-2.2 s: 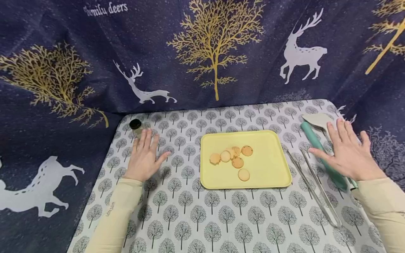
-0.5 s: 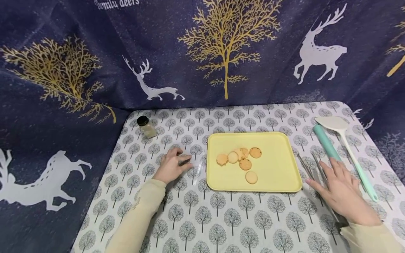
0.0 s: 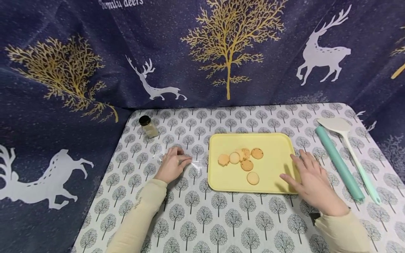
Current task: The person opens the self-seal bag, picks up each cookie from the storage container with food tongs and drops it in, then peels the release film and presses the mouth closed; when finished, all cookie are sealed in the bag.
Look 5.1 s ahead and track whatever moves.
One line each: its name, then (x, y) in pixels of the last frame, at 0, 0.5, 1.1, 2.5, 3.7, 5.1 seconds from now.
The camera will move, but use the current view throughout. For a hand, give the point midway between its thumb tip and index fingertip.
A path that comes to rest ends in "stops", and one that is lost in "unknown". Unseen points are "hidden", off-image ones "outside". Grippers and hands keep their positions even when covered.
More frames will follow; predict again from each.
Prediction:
clear self-seal bag: (182, 162) (184, 159) (183, 157) (187, 154) stops
metal food tongs: (328, 195) (328, 195) (328, 195) (328, 190) (331, 184) (266, 173)
left hand: (190, 161) (190, 156) (187, 154) (184, 152) (183, 153) (185, 156)
right hand: (288, 164) (223, 164) (198, 155) (328, 180) (332, 181) (267, 171)

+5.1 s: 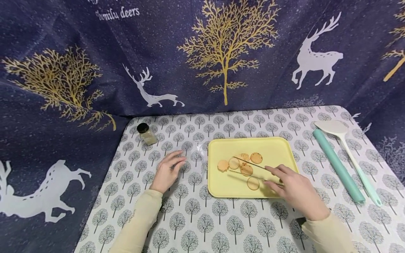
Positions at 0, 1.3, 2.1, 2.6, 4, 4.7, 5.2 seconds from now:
metal food tongs: (265, 178) (251, 166) (217, 166) (216, 166) (279, 165) (283, 179) (274, 177)
scalloped golden cookie: (223, 166) (217, 155) hidden hidden hidden hidden hidden
right hand: (266, 176) (246, 166) (210, 166) (207, 167) (277, 164) (276, 178) (273, 178)

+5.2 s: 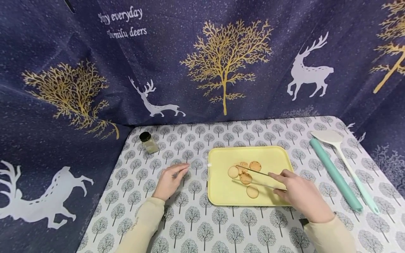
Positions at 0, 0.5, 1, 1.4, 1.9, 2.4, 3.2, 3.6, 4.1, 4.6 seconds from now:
metal food tongs: (271, 182) (268, 181) (268, 181) (261, 177) (240, 174) (222, 174) (215, 175) (215, 175) (215, 176) (228, 176)
round pale cookie: (234, 172) (234, 172) (232, 171) (226, 166) (205, 166) (191, 170) hidden hidden hidden (189, 174)
right hand: (270, 184) (269, 183) (268, 182) (262, 179) (240, 176) (221, 177) (215, 177) (213, 178) (214, 179) (225, 178)

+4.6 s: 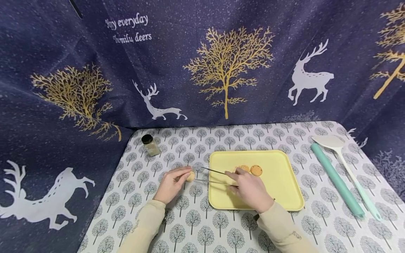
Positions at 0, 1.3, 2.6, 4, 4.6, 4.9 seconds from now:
metal food tongs: (229, 179) (277, 184) (278, 184) (234, 180) (226, 179) (223, 179)
scalloped pale cookie: (239, 171) (239, 171) (239, 172) (199, 173) (196, 174) (194, 173)
right hand: (226, 181) (277, 187) (278, 186) (233, 183) (225, 182) (222, 183)

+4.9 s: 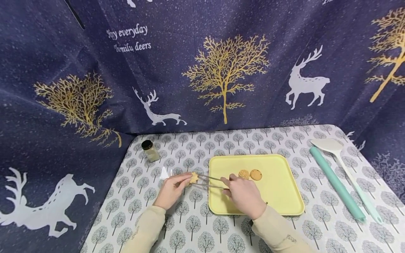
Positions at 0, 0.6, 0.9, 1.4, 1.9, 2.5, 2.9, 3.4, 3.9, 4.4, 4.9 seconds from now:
metal food tongs: (223, 183) (223, 184) (229, 185) (269, 179) (281, 185) (277, 187) (277, 187) (275, 186) (256, 186) (239, 185) (227, 185)
speckled golden cookie: (244, 174) (244, 174) (244, 174) (244, 174) (244, 174) (244, 174) (245, 175) (243, 172) (223, 173) (207, 176) (195, 181)
right hand: (221, 187) (222, 187) (229, 188) (267, 182) (280, 188) (275, 190) (275, 190) (273, 189) (254, 187) (237, 188) (225, 189)

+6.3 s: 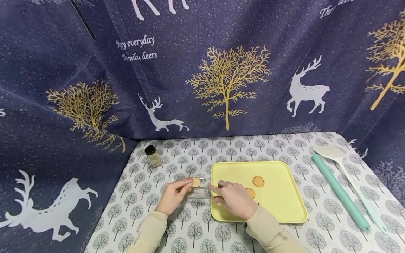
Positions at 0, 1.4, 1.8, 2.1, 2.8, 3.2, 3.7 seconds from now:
metal food tongs: (216, 193) (286, 187) (296, 193) (294, 194) (292, 196) (293, 194) (283, 190)
round browned cookie: (258, 181) (258, 181) (258, 181) (258, 181) (257, 182) (258, 180) (250, 174)
right hand: (209, 195) (284, 189) (296, 195) (292, 196) (291, 199) (291, 197) (281, 194)

